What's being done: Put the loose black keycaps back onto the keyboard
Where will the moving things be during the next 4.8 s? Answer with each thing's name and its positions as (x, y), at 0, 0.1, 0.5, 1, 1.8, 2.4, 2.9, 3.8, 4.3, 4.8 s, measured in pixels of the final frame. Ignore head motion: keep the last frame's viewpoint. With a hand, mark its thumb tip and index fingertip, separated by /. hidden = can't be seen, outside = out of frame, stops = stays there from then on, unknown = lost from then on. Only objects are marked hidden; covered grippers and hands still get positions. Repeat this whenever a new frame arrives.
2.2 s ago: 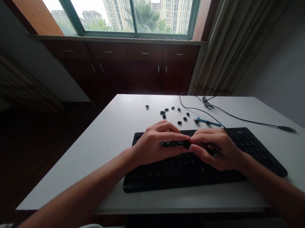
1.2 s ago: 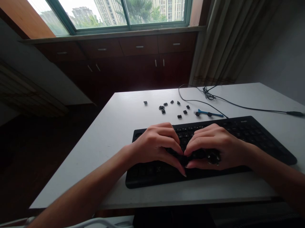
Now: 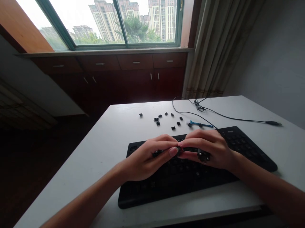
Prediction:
black handheld keycap puller tool: (203, 156) (204, 157) (201, 154) (201, 153) (208, 143) (225, 150) (227, 166) (225, 161) stops
black keycap: (179, 150) (180, 151) (178, 146) (178, 147) (183, 136) (202, 145) (203, 158) (202, 156) stops
left hand: (177, 154)/(187, 156) (177, 153)/(188, 156) (176, 149)/(182, 143) (175, 147)/(184, 145) (173, 142)/(180, 138) (167, 142)/(165, 142) (168, 142)/(165, 145) stops
right hand: (184, 156)/(182, 146) (184, 156)/(181, 147) (184, 151)/(180, 142) (183, 153)/(180, 143) (188, 142)/(185, 134) (208, 151)/(198, 142) (214, 164)/(202, 159) (211, 163)/(203, 160) stops

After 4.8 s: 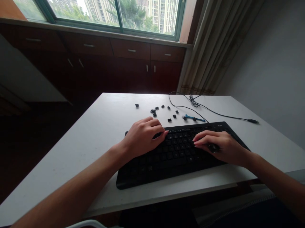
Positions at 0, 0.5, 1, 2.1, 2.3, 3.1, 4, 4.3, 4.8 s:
black handheld keycap puller tool: (213, 148) (214, 147) (205, 133) (188, 112) (191, 112) (189, 118) (189, 126) stops
black keycap: (137, 105) (137, 105) (137, 105) (137, 105) (137, 105) (159, 118) (168, 119) (171, 120) (171, 121)
left hand: (166, 133)/(163, 135) (166, 132)/(163, 135) (166, 132)/(163, 135) (137, 108)/(136, 102) (139, 107)/(139, 104) (160, 123)/(162, 117) (169, 124)/(168, 116) (170, 127)/(171, 118) (167, 123)/(169, 114)
right hand: (203, 149)/(196, 147) (202, 148)/(200, 147) (221, 114)/(236, 137) (179, 112)/(184, 115) (183, 112)/(186, 112) (183, 121)/(181, 118) (178, 125)/(172, 119) (177, 127)/(171, 122) (177, 128)/(172, 123)

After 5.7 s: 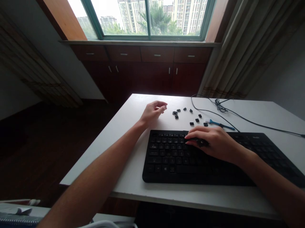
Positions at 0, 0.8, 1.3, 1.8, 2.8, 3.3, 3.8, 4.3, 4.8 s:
black handheld keycap puller tool: (202, 142) (204, 146) (203, 147) (229, 115) (207, 116) (195, 110) (185, 112) (210, 117) (207, 122)
black keycap: (176, 117) (176, 117) (176, 117) (176, 117) (176, 117) (176, 117) (178, 118) (178, 116) (168, 113)
black keycap: (179, 110) (179, 110) (179, 110) (179, 110) (179, 110) (179, 110) (179, 114) (199, 115) (198, 120)
left hand: (166, 107)/(167, 104) (165, 114)/(167, 113) (165, 115)/(168, 114) (165, 115)/(168, 114) (167, 114)/(169, 113) (177, 117)/(179, 112) (177, 120)/(179, 119) (178, 117)/(178, 115) (172, 117)/(170, 110)
right hand: (192, 143)/(186, 140) (193, 146)/(188, 145) (192, 146)/(188, 144) (208, 106)/(225, 128) (188, 109)/(198, 126) (189, 112)/(187, 110) (181, 114)/(181, 114) (198, 119)/(195, 114) (199, 122)/(195, 119)

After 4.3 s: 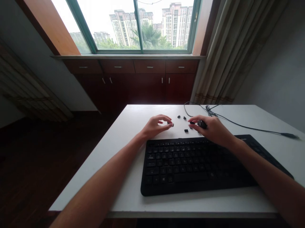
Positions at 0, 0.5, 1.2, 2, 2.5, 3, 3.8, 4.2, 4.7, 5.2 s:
black handheld keycap puller tool: (202, 124) (200, 129) (200, 131) (202, 131) (204, 133) (203, 131) (267, 139) (262, 142) (272, 142) (271, 143)
black keycap: (173, 125) (164, 122) (172, 122) (181, 129) (187, 130) (189, 128) (244, 136) (241, 138) (249, 137) (249, 137)
black keycap: (192, 123) (193, 127) (191, 127) hidden hidden hidden (209, 134) stops
left hand: (173, 126)/(173, 124) (167, 126)/(165, 119) (172, 126)/(173, 120) (181, 128)/(183, 125) (185, 131)/(185, 129) (186, 132)/(185, 128) (164, 122)/(161, 122) stops
right hand: (191, 126)/(188, 122) (192, 130)/(189, 126) (192, 131)/(187, 126) (189, 134)/(185, 126) (190, 134)/(187, 129) (193, 131)/(189, 126) (249, 140)/(242, 132) (247, 141)/(239, 134) (256, 142)/(247, 135) (256, 143)/(247, 136)

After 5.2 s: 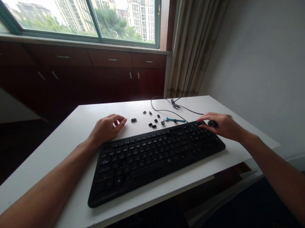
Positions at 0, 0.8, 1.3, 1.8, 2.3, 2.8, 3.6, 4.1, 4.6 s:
black handheld keycap puller tool: (212, 124) (211, 124) (212, 124) (208, 125) (176, 113) (166, 120) (191, 107) (193, 107) (197, 105)
black keycap: (199, 123) (198, 123) (198, 123) (194, 124) (160, 120) (152, 127) (153, 129) (139, 113) (139, 116)
left hand: (127, 121)/(125, 122) (127, 121)/(125, 122) (127, 122)/(125, 123) (133, 117)/(132, 117) (154, 132)/(156, 121) (152, 130)/(155, 124) (152, 132)/(155, 125) (136, 118)/(139, 111) (137, 120)/(140, 114)
right hand: (203, 126)/(198, 122) (202, 127)/(196, 122) (203, 126)/(196, 122) (198, 127)/(193, 123) (164, 126)/(160, 118) (156, 133)/(152, 126) (190, 102)/(193, 101) (186, 104)/(191, 102) (199, 96)/(197, 100)

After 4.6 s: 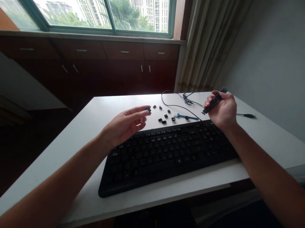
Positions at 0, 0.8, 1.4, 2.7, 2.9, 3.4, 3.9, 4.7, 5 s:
black handheld keycap puller tool: (214, 101) (215, 100) (213, 100) (226, 95) (227, 98) (219, 105) (213, 105) (207, 109) (205, 111)
black keycap: (149, 110) (159, 123) (159, 122) (158, 119) (160, 120) stops
left hand: (147, 114)/(150, 108) (158, 126)/(160, 119) (159, 127)/(161, 120) (159, 122)/(159, 117) (160, 123)/(161, 119) stops
right hand: (219, 90)/(216, 95) (212, 96)/(219, 94) (207, 101)/(219, 95) (221, 88)/(220, 98) (221, 92)/(222, 103) (211, 100)/(216, 109) (205, 101)/(210, 107) unknown

